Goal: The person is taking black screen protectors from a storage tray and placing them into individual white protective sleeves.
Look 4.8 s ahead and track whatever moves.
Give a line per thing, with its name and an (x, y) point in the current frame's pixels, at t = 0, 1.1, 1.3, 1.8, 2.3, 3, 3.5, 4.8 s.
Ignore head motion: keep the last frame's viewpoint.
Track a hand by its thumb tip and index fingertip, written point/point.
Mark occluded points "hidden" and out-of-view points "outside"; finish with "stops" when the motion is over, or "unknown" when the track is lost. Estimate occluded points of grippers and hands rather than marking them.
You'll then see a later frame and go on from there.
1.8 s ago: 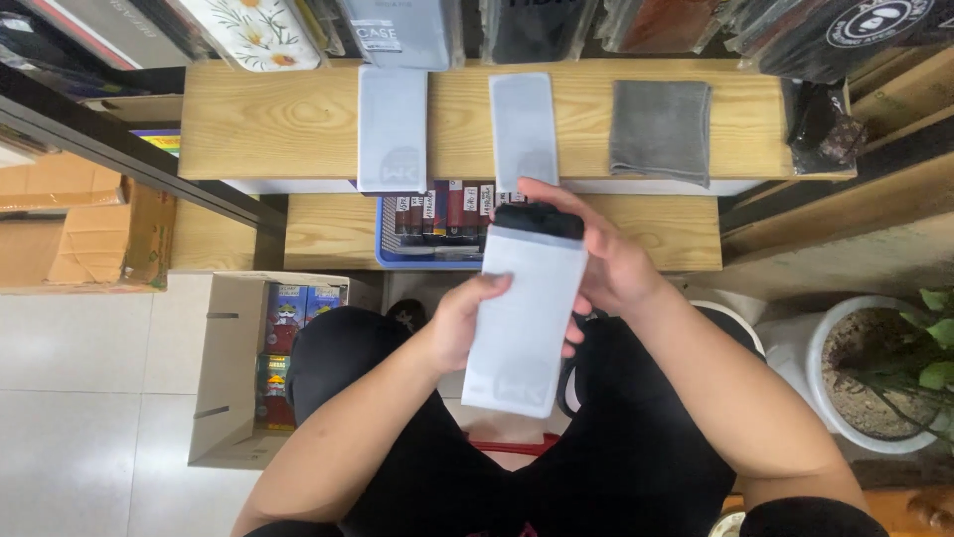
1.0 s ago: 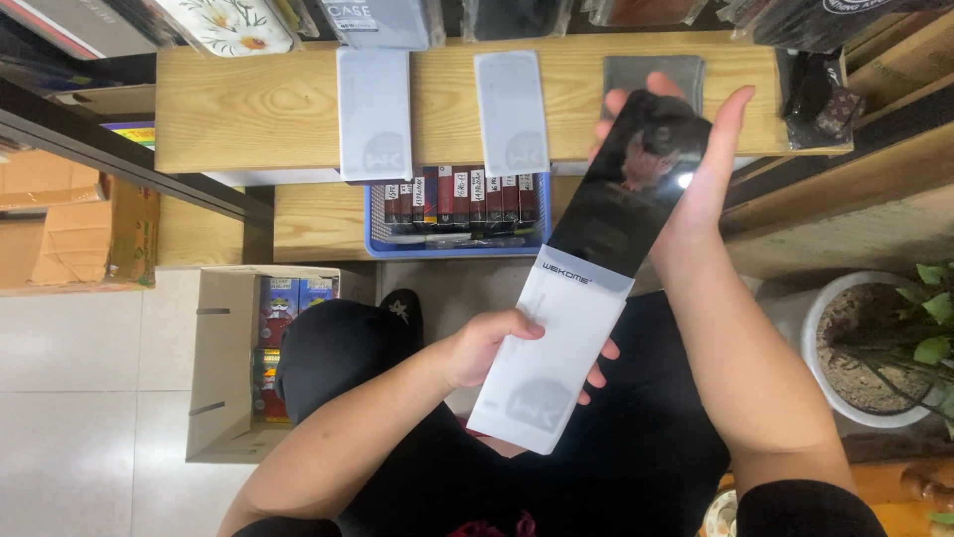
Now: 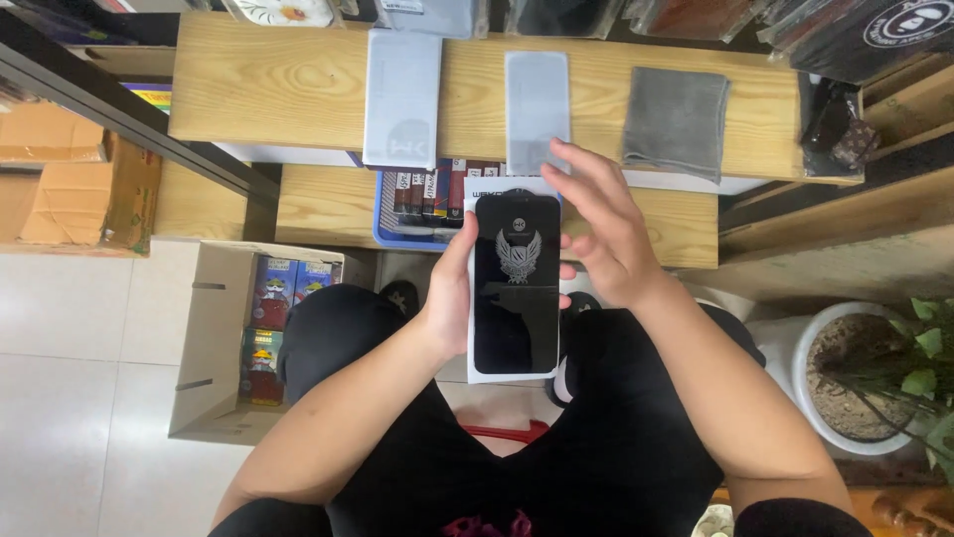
white protective sleeve: (510, 279) (457, 245) (483, 259) (484, 265) (474, 254) (505, 289) (510, 277) (485, 248)
black screen protector: (516, 283) (466, 248) (484, 268) (491, 274) (479, 257) (512, 296) (506, 287) (586, 248)
left hand: (470, 205)/(557, 227) (402, 170)/(505, 184) (439, 183)/(524, 197) (462, 194)/(538, 210) (421, 187)/(514, 198) (492, 226)/(524, 199) (480, 231)/(533, 200) (470, 206)/(500, 182)
right hand: (576, 242)/(543, 169) (486, 400)/(434, 328) (502, 335)/(463, 262) (513, 338)/(482, 249) (483, 378)/(438, 311) (531, 302)/(501, 219) (539, 279)/(525, 193) (653, 175)/(579, 135)

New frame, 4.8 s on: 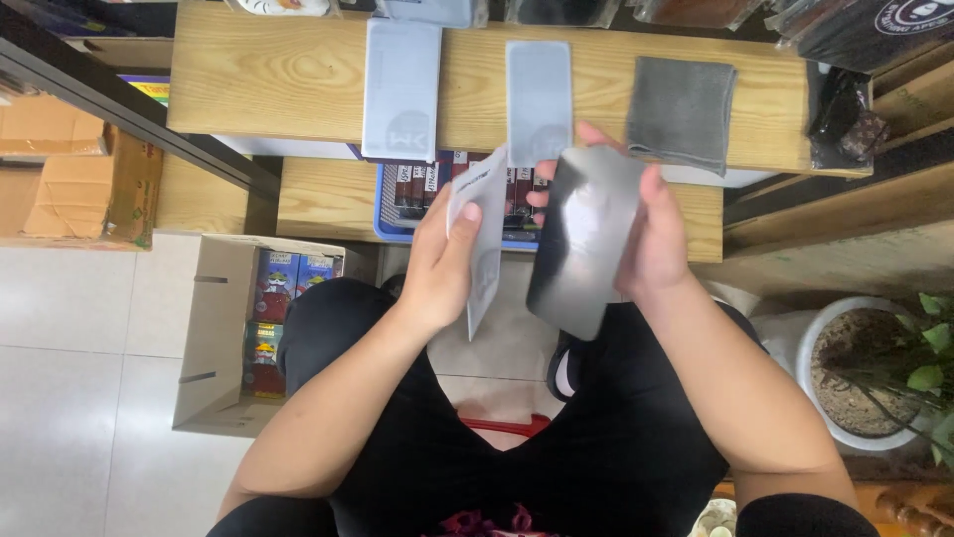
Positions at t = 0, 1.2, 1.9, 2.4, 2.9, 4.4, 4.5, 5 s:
white protective sleeve: (483, 242) (492, 229) (504, 231) (507, 239) (497, 283) (516, 253) (522, 264) (526, 255)
black screen protector: (586, 242) (629, 179) (604, 180) (529, 202) hidden hidden hidden hidden
left hand: (467, 199)/(499, 174) (503, 221)/(507, 209) (502, 231)/(516, 211) (509, 233)/(512, 230) (515, 221)/(521, 213) (496, 215)/(492, 233) (507, 222)/(501, 240) (543, 250)/(512, 192)
right hand: (655, 167)/(580, 126) (750, 132)/(684, 102) (698, 144)/(664, 122) (531, 233)/(544, 165) (519, 247)/(516, 195) (498, 249)/(488, 257) (512, 230)/(502, 244) (567, 183)/(548, 197)

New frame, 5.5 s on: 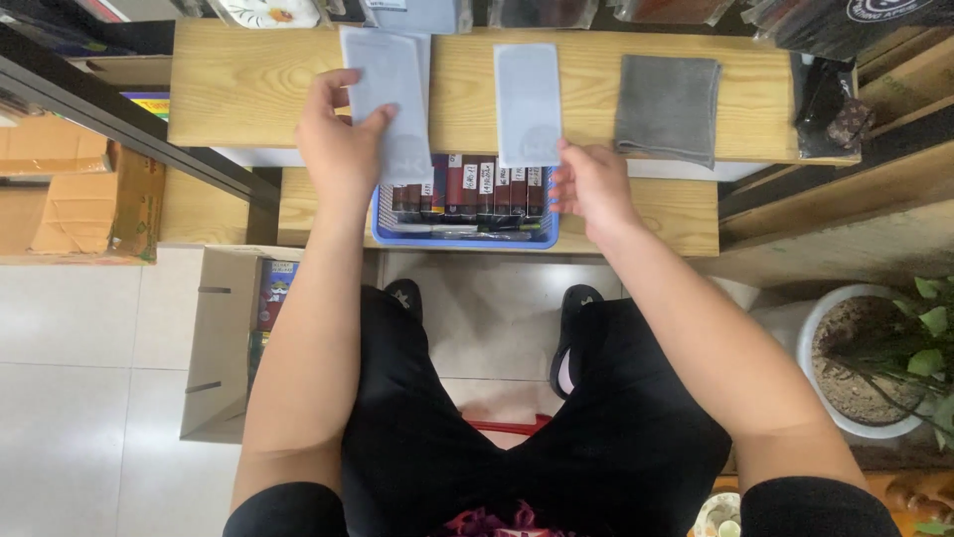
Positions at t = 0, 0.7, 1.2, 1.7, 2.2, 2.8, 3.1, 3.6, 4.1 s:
white protective sleeve: (528, 106) (529, 109) (528, 113) (530, 115) (518, 142) (483, 231) (490, 235) (482, 234) (542, 322)
black screen protector: hidden hidden hidden hidden hidden hidden (494, 153) (483, 142) (558, 230)
left hand: (391, 108)/(358, 80) (390, 93)/(376, 82) (403, 115)/(386, 93) (429, 133)/(420, 113) (475, 177)/(435, 130) (436, 173)/(527, 168) (445, 173)/(542, 190) (437, 185)/(532, 198) (534, 280)/(605, 278)
right hand: (558, 143)/(560, 159) (546, 149)/(550, 157) (548, 160)/(555, 162) (547, 157)/(555, 159) (545, 198)/(548, 183) (475, 288)/(481, 308) (476, 294)/(479, 299) (496, 288)/(478, 282) (602, 230)/(523, 181)

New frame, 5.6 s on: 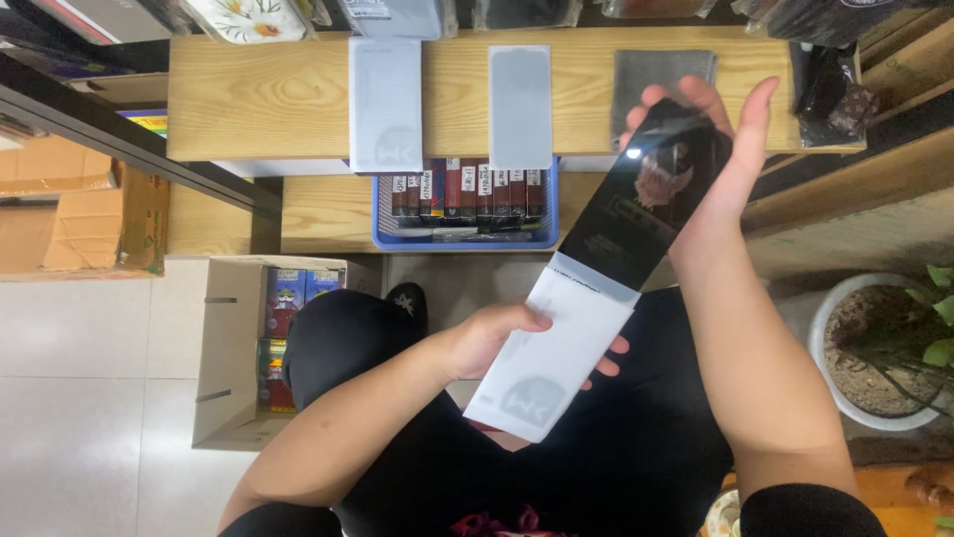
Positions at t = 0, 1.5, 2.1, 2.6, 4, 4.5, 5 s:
white protective sleeve: (552, 349) (465, 253) (439, 245) (485, 278) (480, 291) (475, 274) (473, 243)
black screen protector: (645, 195) (474, 272) (450, 255) (486, 288) (495, 292) (484, 276) (504, 226)
left hand: (548, 324)/(619, 318) (404, 193)/(489, 184) (379, 178)/(481, 180) (450, 211)/(517, 215) (468, 216)/(499, 203) (447, 217)/(505, 197) (526, 254)/(479, 181)
right hand: (775, 89)/(686, 87) (492, 328)/(448, 251) (472, 396)/(418, 332) (507, 290)/(470, 212) (500, 285)/(477, 201) (508, 257)/(505, 162) (522, 242)/(521, 164)

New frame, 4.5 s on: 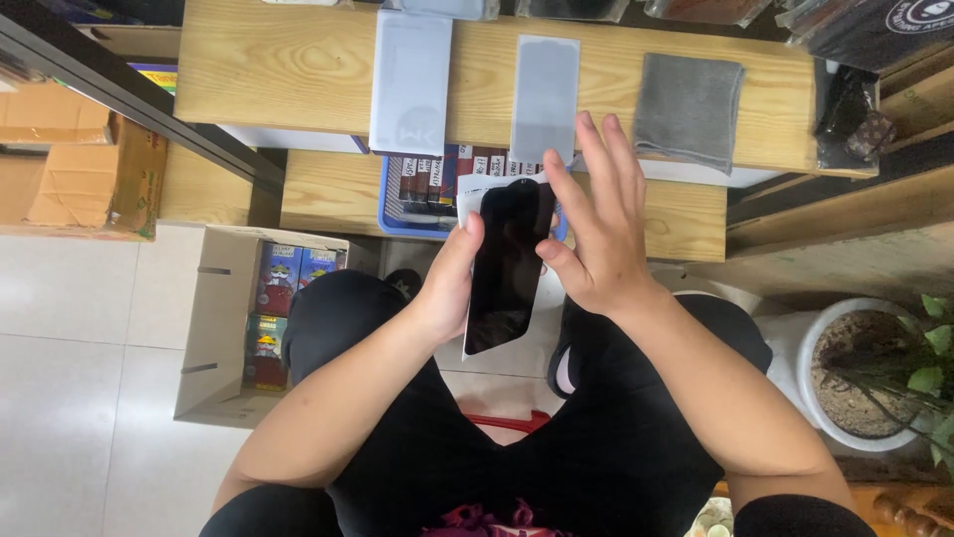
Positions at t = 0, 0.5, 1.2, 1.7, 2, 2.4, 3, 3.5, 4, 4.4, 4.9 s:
white protective sleeve: (499, 264) (499, 233) (490, 243) (499, 261) (498, 264) (503, 247) (507, 231) (518, 238) (497, 272) (504, 277) (513, 275)
black screen protector: (508, 267) (531, 218) (615, 239) (623, 232) (625, 226) (647, 184) (621, 182) (615, 179) (526, 199) (530, 212) hidden
left hand: (479, 203)/(536, 188) (555, 248)/(510, 170) (475, 192)/(505, 203) (494, 204)/(503, 195) (502, 203)/(506, 202) (504, 213)/(507, 214) (515, 226)/(527, 218) (524, 237)/(530, 229) (512, 217)/(513, 223) (519, 212)/(522, 221) (527, 217)/(528, 212)
right hand: (537, 250)/(543, 152) (548, 236)/(551, 157) (688, 160)/(600, 126) (702, 158)/(607, 125) (705, 151)/(611, 122) (756, 134)/(698, 101) (734, 133)/(686, 119) (684, 144)/(679, 125) (534, 226)/(538, 176) (525, 247)/(524, 201) (529, 249)/(530, 201)

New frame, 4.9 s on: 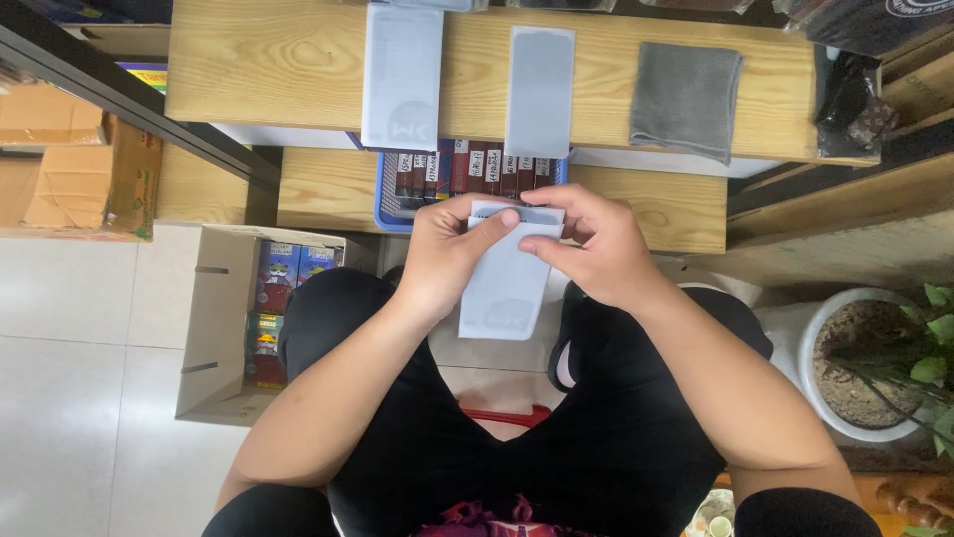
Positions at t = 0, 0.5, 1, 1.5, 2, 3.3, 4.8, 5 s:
white protective sleeve: (508, 272) (521, 264) (474, 227) (490, 217) (535, 263) (472, 216) (519, 250) (453, 153)
left hand: (522, 212)/(523, 207) (538, 241)/(536, 216) (443, 168)/(456, 189) (455, 181)/(471, 203) (525, 215)/(521, 238) (437, 173)/(516, 155) (525, 262)/(540, 189) (453, 164)/(432, 96)
right hand: (525, 245)/(525, 196) (537, 223)/(536, 195) (480, 310)/(485, 322) (478, 285)/(476, 297) (560, 196)/(550, 222) (490, 286)/(493, 317) (570, 147)/(552, 115) (583, 140)/(581, 123)

